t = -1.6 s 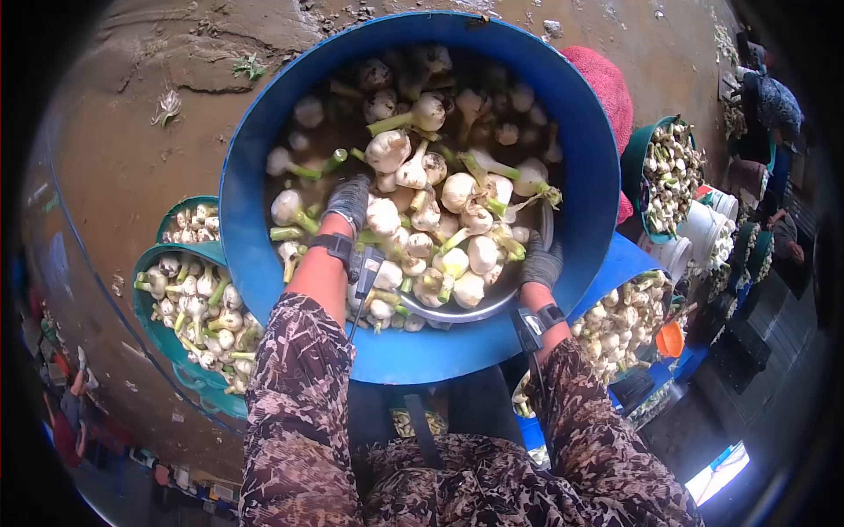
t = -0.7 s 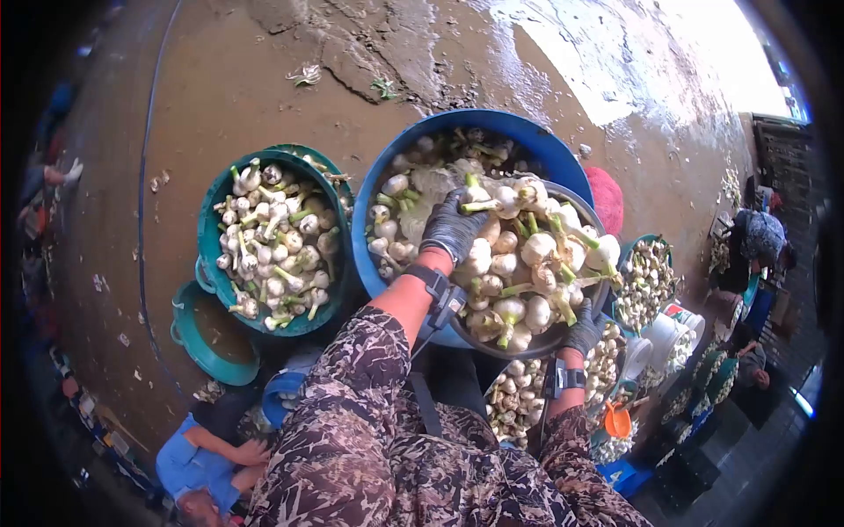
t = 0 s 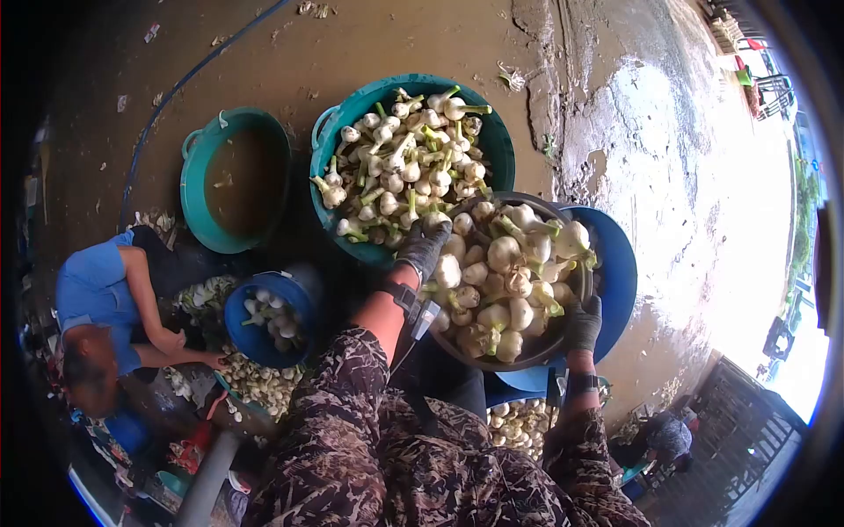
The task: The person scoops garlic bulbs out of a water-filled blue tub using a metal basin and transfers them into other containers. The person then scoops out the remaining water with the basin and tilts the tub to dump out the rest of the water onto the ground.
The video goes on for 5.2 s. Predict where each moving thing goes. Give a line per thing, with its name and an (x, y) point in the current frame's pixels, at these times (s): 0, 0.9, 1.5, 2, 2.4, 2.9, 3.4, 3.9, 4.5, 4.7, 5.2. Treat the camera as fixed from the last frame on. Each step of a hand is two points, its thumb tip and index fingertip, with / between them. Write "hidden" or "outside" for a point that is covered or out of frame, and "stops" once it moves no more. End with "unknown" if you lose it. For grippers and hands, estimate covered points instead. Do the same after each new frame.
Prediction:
round metal basin: (508, 281) (458, 218) (499, 206) (512, 276) (542, 359) (586, 309) (542, 284) (540, 291) (558, 306) (552, 307) (566, 312)
bunch of garlic bulbs: (504, 277) (416, 215) (418, 189) hidden hidden hidden hidden hidden hidden hidden hidden
bunch of garlic bulbs: hidden hidden hidden hidden hidden hidden hidden (525, 292) (547, 297) (538, 296) (555, 305)
left hand: (447, 220)/(430, 219) (380, 219)/(400, 223) (375, 205)/(393, 221) (438, 274)/(434, 269) (503, 306)/(502, 294) (522, 233)/(501, 217) (524, 247)/(506, 231) (504, 242)/(491, 241) (546, 260)/(528, 256) (536, 253)/(517, 255) (558, 262)/(539, 258)
right hand: (574, 293)/(577, 290) (524, 175)/(552, 172) (574, 150)/(592, 153) (598, 243)/(599, 245) (581, 399)/(576, 404) (591, 336)/(612, 329) (566, 311)/(574, 295) (560, 322)/(562, 316) (566, 343)/(574, 336) (560, 347)/(563, 343) (568, 357)/(567, 356)

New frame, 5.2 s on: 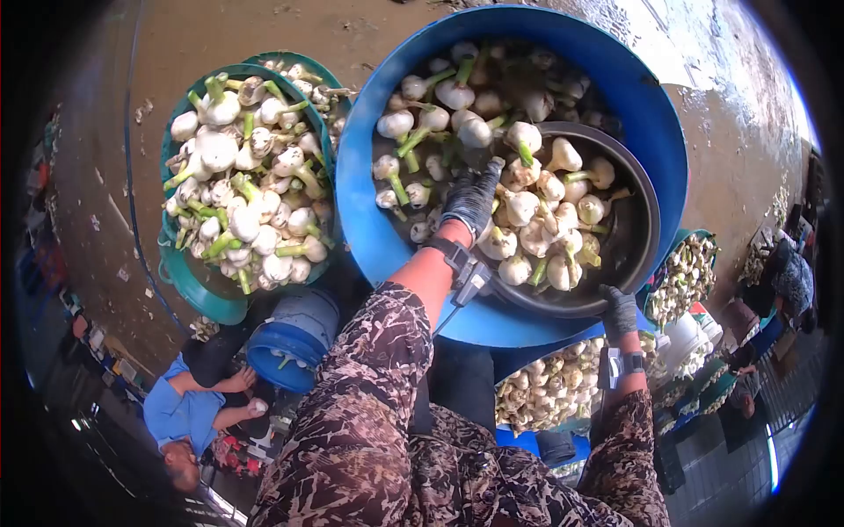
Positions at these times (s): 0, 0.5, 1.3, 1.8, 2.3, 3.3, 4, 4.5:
round metal basin: (564, 220) (571, 277) (201, 331) (211, 280) (213, 267) (174, 323) (322, 460) (513, 246)
bunch of garlic bulbs: (547, 211) (544, 268) (194, 346) (208, 296) (213, 278) hidden (119, 411) hidden
left hand: (495, 159)/(478, 160) (452, 243)/(427, 227) (187, 338)/(198, 322) (204, 308)/(213, 295) (199, 310)/(196, 300) (173, 347)/(183, 337) (289, 489)/(279, 488) (505, 292)/(479, 269)
right hand: (601, 285)/(602, 277) (625, 341)/(630, 321) (218, 352)/(220, 336) (218, 262)/(219, 260) (244, 229)/(245, 222) (215, 368)/(220, 357) (548, 509)/(505, 429) (559, 263)/(527, 266)

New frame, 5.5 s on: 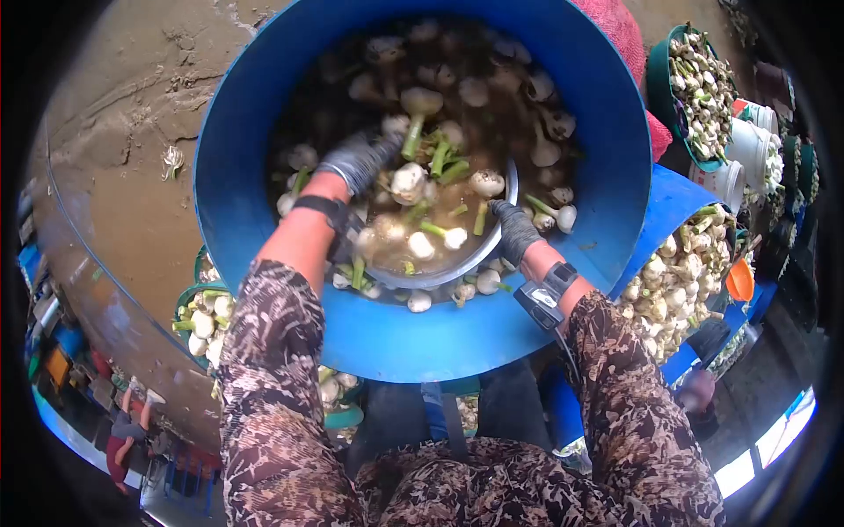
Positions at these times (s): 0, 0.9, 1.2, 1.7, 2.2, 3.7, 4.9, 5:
round metal basin: (429, 208) (432, 214) (430, 217) (422, 205) (432, 207) (507, 280) (321, 452) (323, 439)
bunch of garlic bulbs: hidden (417, 199) (417, 199) (411, 188) (425, 184) (508, 249) (323, 448) (323, 435)
left hand: (403, 131)/(387, 128) (334, 238)/(334, 244) (323, 233)/(349, 236) (320, 210)/(345, 186) (341, 215)/(353, 192) (355, 282)/(345, 276) (319, 451)/(320, 443) (320, 442)/(322, 434)
right hand: (492, 196)/(484, 203) (516, 175)/(517, 181) (512, 159)/(510, 162) (506, 129)/(509, 119) (502, 130)/(501, 118) (665, 194)/(641, 190) (286, 453)/(288, 449) (289, 436)/(289, 432)

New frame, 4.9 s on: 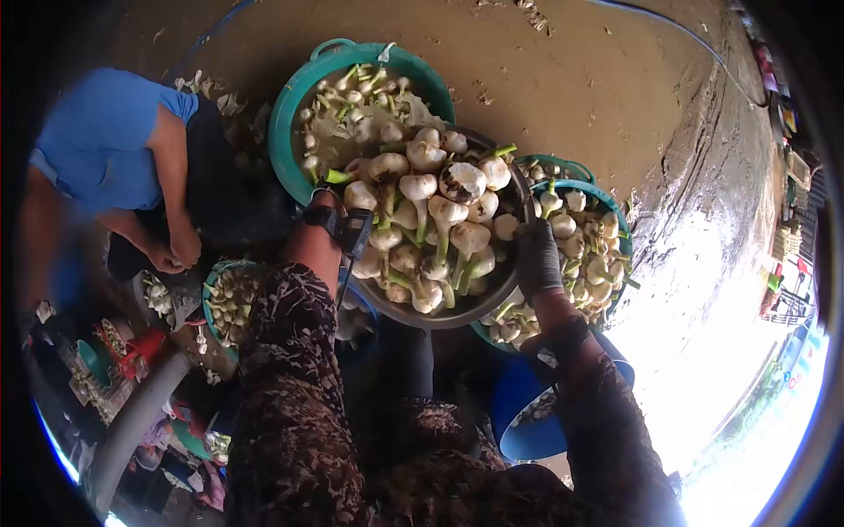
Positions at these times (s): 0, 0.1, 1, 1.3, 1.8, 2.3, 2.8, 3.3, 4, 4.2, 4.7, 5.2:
round metal basin: (442, 231) (430, 216) (401, 137) (376, 132) (455, 122) (599, 472) (592, 468) (617, 424) (570, 370) (572, 376) (566, 395) (547, 384)
bunch of garlic bulbs: (425, 217) (421, 204) (378, 120) hidden hidden hidden hidden hidden hidden hidden hidden hidden
left hand: (366, 153)/(370, 154) (361, 146)/(365, 149) (417, 178)/(409, 161) (335, 119)/(331, 125) (406, 105)/(386, 89) (612, 484)/(616, 476) (571, 482)/(572, 479) (612, 375)/(612, 357) (590, 322)/(574, 326) (607, 352)/(592, 355) (592, 375)/(579, 377) (580, 345)/(569, 345)
right hand: (523, 224)/(519, 225) (506, 211)/(503, 207) (425, 159)/(435, 146) (437, 176)/(436, 165) (566, 305)/(558, 294) (587, 482)/(580, 466) (573, 494)/(569, 479) (595, 446)/(608, 446) (562, 395)/(566, 394) (558, 407)/(558, 407) (558, 413)/(545, 416) (534, 432)/(536, 432)

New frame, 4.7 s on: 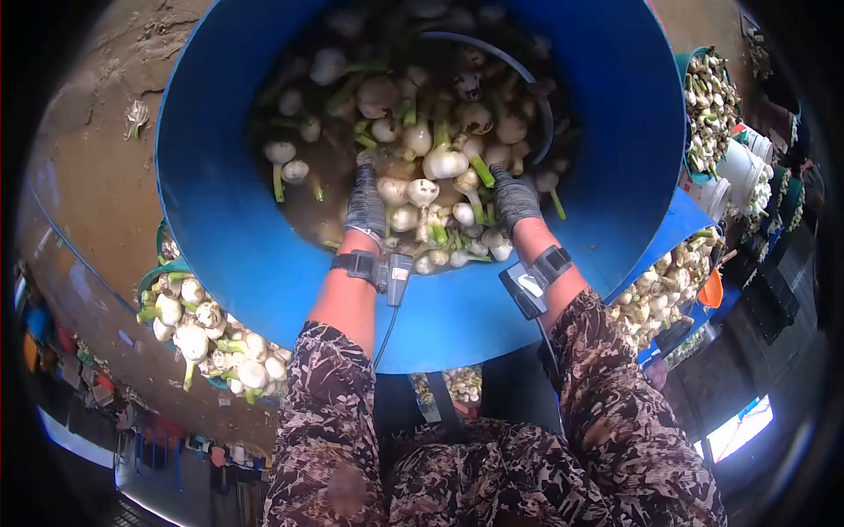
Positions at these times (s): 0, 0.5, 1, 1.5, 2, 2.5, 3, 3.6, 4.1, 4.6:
round metal basin: (462, 125) (456, 141) (457, 156) (452, 159) (453, 163) (454, 169) (476, 199) (486, 252) (421, 350) (287, 435)
bunch of garlic bulbs: hidden hidden (436, 185) (434, 184) (439, 170) (434, 180) (456, 213) (482, 258) (413, 381) (294, 457)
left hand: (362, 153)/(389, 158) (332, 171)/(347, 175) (348, 165)/(362, 169) (338, 158)/(354, 160) (344, 157)/(364, 158) (341, 154)/(363, 153) (333, 193)/(365, 183) (351, 214)/(370, 210) (314, 402)/(330, 380) (284, 470)/(281, 457)
right hand: (497, 160)/(515, 167) (565, 166)/(570, 151) (525, 156)/(533, 153) (521, 187)/(531, 185) (534, 163)/(542, 154) (542, 135)/(549, 129) (575, 214)/(590, 185) (612, 267)/(599, 257) (529, 353)/(502, 318) (261, 449)/(260, 442)

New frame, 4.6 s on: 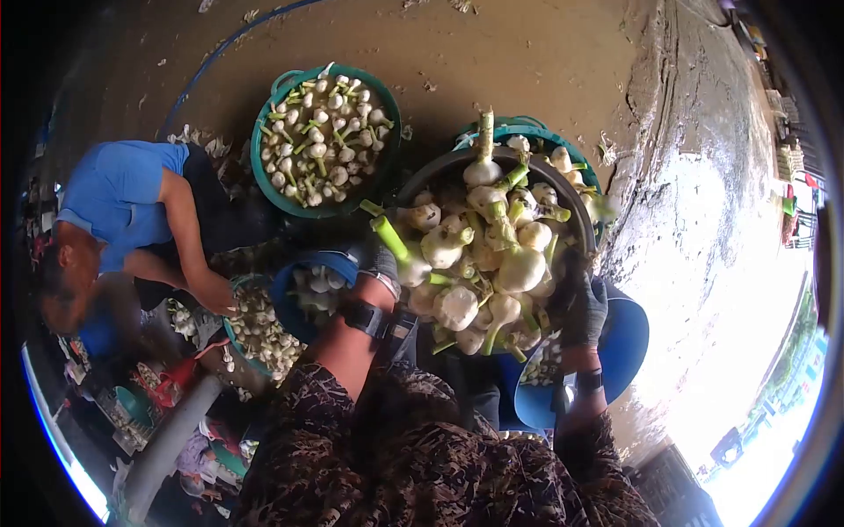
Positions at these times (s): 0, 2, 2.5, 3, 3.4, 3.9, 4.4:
round metal basin: (491, 248) (331, 136) (374, 190) (577, 407) (589, 422) (608, 382) (573, 343)
bunch of garlic bulbs: (481, 261) (289, 125) hidden hidden hidden hidden hidden
left hand: (431, 211)/(446, 209) (344, 146)/(343, 127) (410, 244)/(402, 239) (540, 446)/(543, 442) (564, 425)/(578, 412) (583, 341)/(587, 326) (597, 273)/(587, 255)
right hand: (581, 268)/(578, 265) (357, 114)/(362, 108) (410, 197)/(435, 169) (564, 429)/(547, 416) (566, 447)/(570, 451) (597, 393)/(605, 398) (564, 369)/(572, 370)

